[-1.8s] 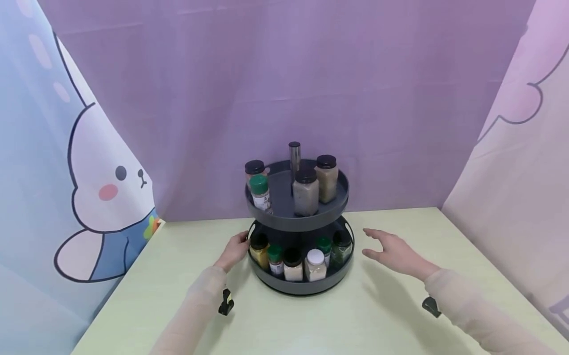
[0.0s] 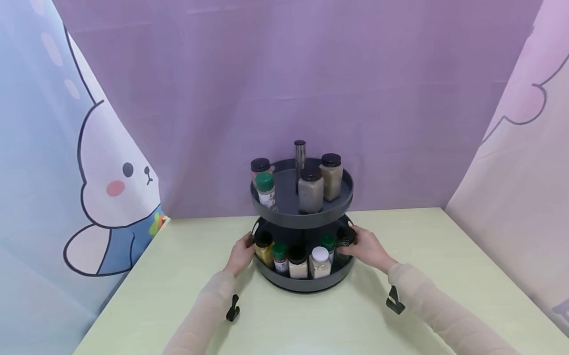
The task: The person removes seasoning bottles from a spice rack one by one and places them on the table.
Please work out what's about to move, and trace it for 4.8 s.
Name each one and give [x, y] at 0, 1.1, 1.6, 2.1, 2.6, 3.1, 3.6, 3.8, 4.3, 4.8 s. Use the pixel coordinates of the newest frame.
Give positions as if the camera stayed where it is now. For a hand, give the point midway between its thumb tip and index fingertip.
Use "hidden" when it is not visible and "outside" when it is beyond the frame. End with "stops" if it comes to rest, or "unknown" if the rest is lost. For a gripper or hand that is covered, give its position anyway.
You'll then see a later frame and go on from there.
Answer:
black-lidded jar of green herbs: [345, 243] [357, 223] [367, 221] [381, 221] [395, 224] [403, 226] [404, 230] [405, 232] [407, 238] [407, 245]
right hand: [340, 243] [353, 218] [363, 215] [377, 216] [390, 218] [398, 220] [399, 224] [400, 226] [403, 234] [402, 241]

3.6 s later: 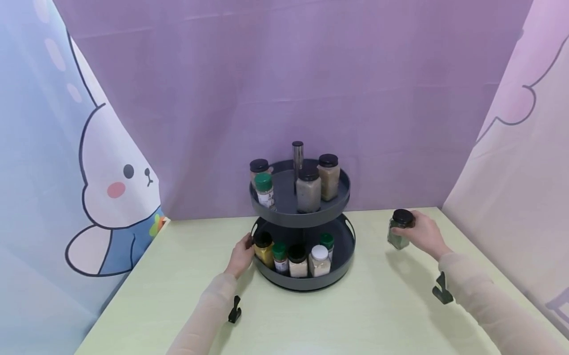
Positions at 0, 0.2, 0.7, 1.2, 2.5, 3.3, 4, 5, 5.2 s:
black-lidded jar of green herbs: [400, 229] [401, 230] [403, 237] [403, 244] stops
right hand: [396, 223] [397, 225] [399, 232] [399, 240] [396, 240] [398, 241] [398, 237] [374, 218] [361, 222]

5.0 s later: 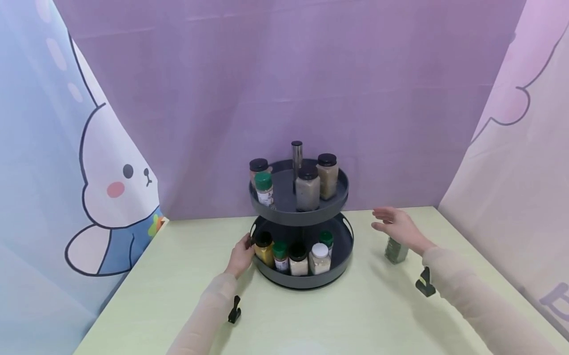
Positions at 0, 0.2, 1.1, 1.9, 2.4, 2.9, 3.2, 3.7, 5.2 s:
small green-capped spice bottle: [325, 246] [325, 246] [325, 246] [326, 245] [326, 244] [328, 243] [331, 239] [339, 232] [374, 235]
right hand: [372, 217] [360, 221] [328, 241] [324, 249] [324, 249] [325, 246] [328, 241] [335, 234] [372, 234]

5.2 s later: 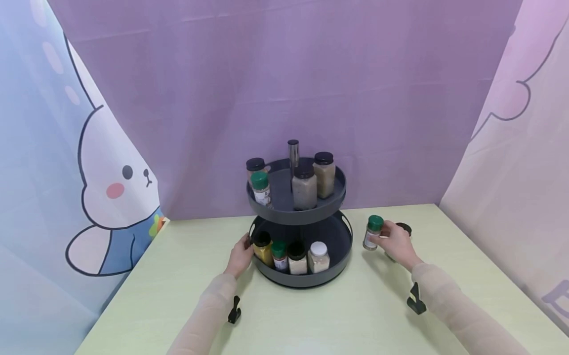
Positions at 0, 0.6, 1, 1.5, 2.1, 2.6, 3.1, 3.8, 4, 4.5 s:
small green-capped spice bottle: [373, 233] [373, 242] stops
right hand: [371, 232] [370, 242] [370, 244] [371, 244] [372, 244] [372, 239] [372, 227] [365, 217] [358, 221] [343, 234]

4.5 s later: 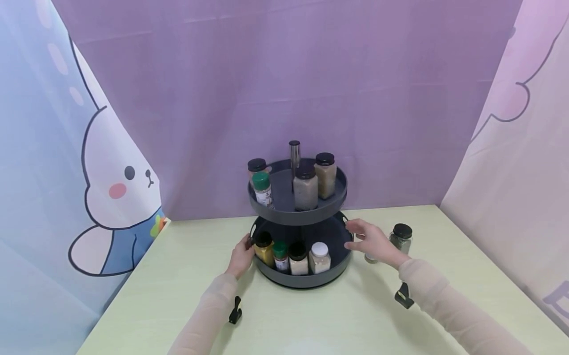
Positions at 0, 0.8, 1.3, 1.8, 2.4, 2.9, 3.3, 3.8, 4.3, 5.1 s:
white-lidded jar of white seasoning: [319, 258] [319, 258] [319, 258] [320, 258] [319, 259] [319, 258] [320, 256] [323, 251] [332, 245] [351, 246]
right hand: [344, 234] [327, 252] [322, 258] [314, 263] [313, 263] [313, 263] [313, 260] [316, 253] [324, 246] [345, 246]

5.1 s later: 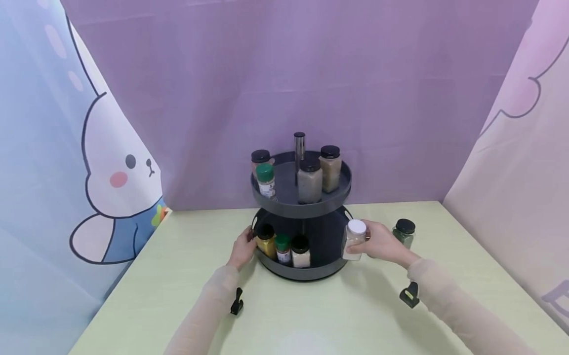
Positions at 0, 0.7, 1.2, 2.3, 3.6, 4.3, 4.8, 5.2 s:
white-lidded jar of white seasoning: [354, 240] [373, 246] [383, 249] [398, 256] [400, 260] stops
right hand: [347, 240] [366, 246] [376, 250] [393, 254] [396, 257] [404, 249] [411, 231] [400, 214]

